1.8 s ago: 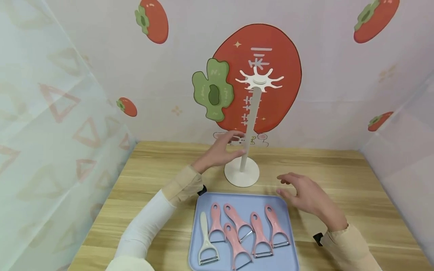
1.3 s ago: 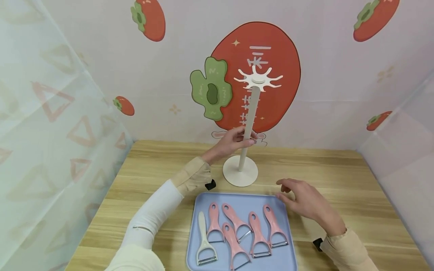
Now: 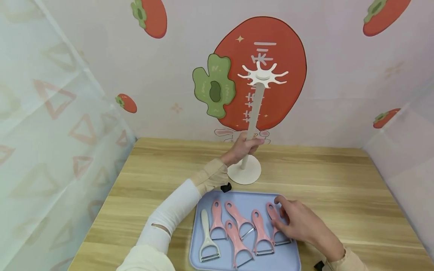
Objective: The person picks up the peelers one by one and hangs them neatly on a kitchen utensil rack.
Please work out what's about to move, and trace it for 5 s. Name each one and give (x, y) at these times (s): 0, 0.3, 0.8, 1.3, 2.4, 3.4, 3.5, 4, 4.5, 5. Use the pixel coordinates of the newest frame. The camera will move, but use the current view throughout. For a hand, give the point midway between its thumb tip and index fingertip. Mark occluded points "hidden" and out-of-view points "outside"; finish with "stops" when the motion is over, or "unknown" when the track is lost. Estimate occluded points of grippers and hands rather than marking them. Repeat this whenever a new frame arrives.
pink peeler: (275, 222) (275, 221) (275, 221) (275, 220) (284, 177) (284, 149) (285, 146) (289, 127) (292, 114) (294, 102)
right hand: (270, 215) (269, 219) (269, 222) (270, 219) (281, 176) (282, 146) (283, 143) (288, 124) (292, 113) (296, 99)

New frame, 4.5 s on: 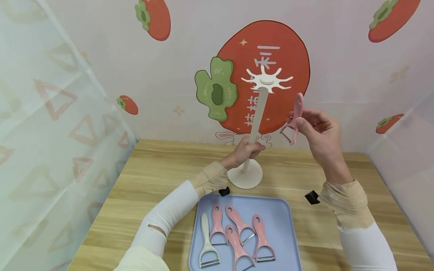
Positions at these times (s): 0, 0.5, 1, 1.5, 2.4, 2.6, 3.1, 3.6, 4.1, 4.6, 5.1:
pink peeler: (296, 118) (298, 106) (295, 96) (295, 91) (292, 94) (290, 94) (284, 98) (281, 101) stops
right hand: (295, 117) (300, 103) (298, 92) (299, 86) (294, 91) (291, 92) (285, 94) (281, 97) (278, 98) (277, 100) (278, 103)

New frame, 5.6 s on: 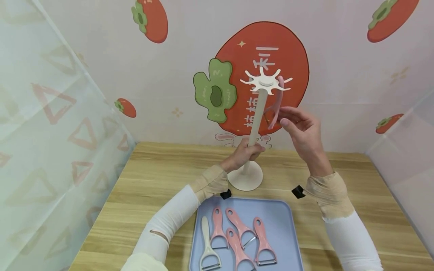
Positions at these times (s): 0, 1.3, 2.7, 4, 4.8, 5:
pink peeler: (263, 241) (263, 241) (261, 238) (267, 237) (274, 211) (278, 204)
right hand: (279, 116) (253, 196) (256, 239) (264, 240) (265, 209) (270, 200)

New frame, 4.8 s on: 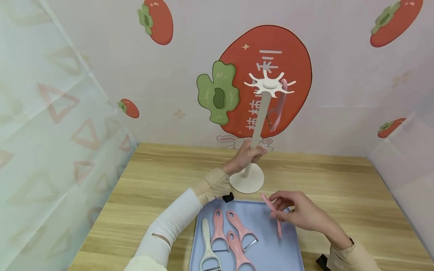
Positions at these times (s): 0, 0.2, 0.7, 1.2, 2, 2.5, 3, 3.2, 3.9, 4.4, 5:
pink peeler: (275, 213) (280, 207) (287, 191) (293, 171) (296, 147) (297, 132) (297, 118) (298, 109) (295, 99) (291, 94) (285, 94)
right hand: (267, 211) (272, 202) (282, 187) (290, 170) (294, 145) (297, 132) (297, 117) (299, 108) (296, 97) (292, 92) (289, 89)

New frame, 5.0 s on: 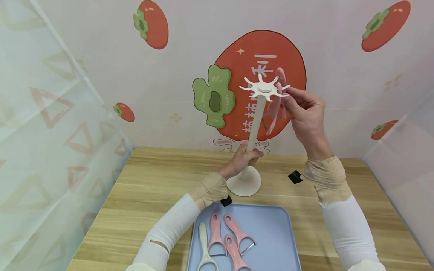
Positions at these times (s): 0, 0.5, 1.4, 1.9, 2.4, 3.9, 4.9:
pink peeler: (280, 97) (276, 99) (274, 103) (272, 104) stops
right hand: (283, 92) (279, 94) (277, 95) (276, 100) (273, 103) (277, 139) (252, 189)

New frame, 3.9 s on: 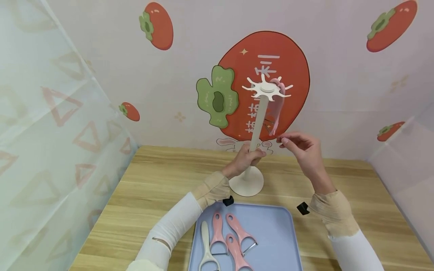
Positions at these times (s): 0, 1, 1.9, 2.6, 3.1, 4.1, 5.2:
pink peeler: (241, 233) (241, 233) (241, 233) (238, 229) (239, 228) (244, 227) (261, 199)
right hand: (280, 139) (254, 189) (236, 219) (231, 227) (228, 225) (233, 225) (253, 197)

